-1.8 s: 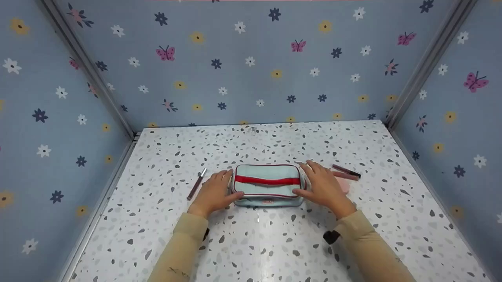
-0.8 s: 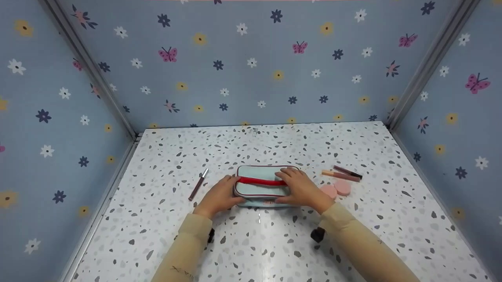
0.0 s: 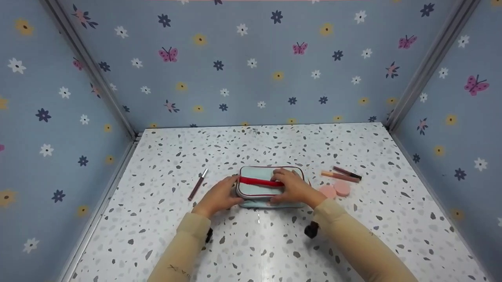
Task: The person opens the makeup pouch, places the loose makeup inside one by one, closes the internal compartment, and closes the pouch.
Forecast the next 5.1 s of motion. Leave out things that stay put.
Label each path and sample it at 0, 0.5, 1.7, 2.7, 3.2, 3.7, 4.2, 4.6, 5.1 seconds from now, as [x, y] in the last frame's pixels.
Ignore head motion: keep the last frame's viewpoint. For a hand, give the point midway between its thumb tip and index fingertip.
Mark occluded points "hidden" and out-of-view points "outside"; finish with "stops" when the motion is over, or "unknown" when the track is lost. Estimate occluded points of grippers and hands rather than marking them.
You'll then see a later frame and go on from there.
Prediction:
left hand: [237, 184] [230, 179] [235, 178] [229, 179] [228, 183] [227, 187] [228, 194] [231, 197] [238, 200]

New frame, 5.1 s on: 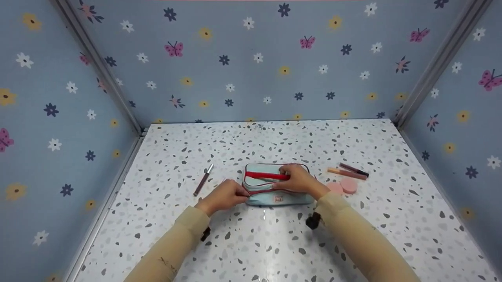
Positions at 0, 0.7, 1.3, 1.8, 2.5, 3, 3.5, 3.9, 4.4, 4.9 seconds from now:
left hand: [244, 196] [256, 197] [265, 196] [257, 191] [254, 175] [256, 178] [256, 178] [257, 174] stops
right hand: [271, 179] [270, 177] [271, 178] [270, 179] [273, 180] [273, 184] [274, 188] [270, 192] [264, 190] [262, 189]

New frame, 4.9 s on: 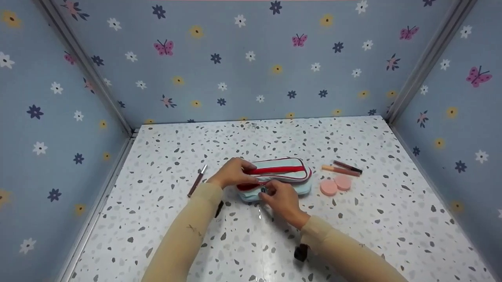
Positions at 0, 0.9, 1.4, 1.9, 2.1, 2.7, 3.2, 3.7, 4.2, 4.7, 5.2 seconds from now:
right hand: [257, 188] [259, 188] [263, 188] [268, 188] [270, 188] [281, 186] [293, 184] [303, 180] [307, 171] stops

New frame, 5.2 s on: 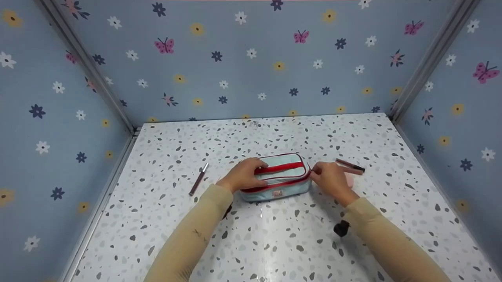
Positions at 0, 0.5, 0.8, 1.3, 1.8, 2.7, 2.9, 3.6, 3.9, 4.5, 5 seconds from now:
left hand: [263, 171] [272, 174] [273, 179] [271, 185] [271, 186] [275, 185] stops
right hand: [305, 170] [303, 176] [307, 179] [309, 180] [307, 172] [302, 165] [302, 163] [294, 158] stops

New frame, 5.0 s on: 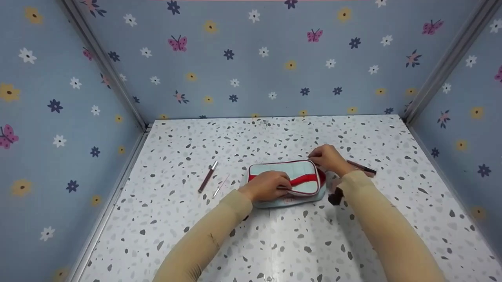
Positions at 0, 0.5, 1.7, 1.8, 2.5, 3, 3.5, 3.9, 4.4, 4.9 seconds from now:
left hand: [285, 188] [281, 182] [259, 183] [258, 183] [257, 181] [255, 177] [253, 172] [253, 167] [251, 158] [246, 152]
right hand: [303, 155] [307, 157] [304, 173] [304, 174] [302, 181] [302, 179] [302, 176] [301, 170] [302, 160] [302, 157]

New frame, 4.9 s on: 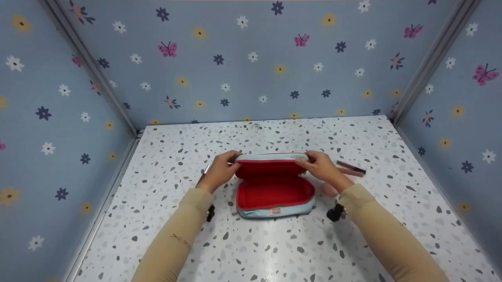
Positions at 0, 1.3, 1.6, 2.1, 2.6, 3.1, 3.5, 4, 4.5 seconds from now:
right hand: [293, 159] [293, 159] [293, 159] [293, 159] [297, 160] [309, 155] [318, 153] [328, 155] [340, 149]

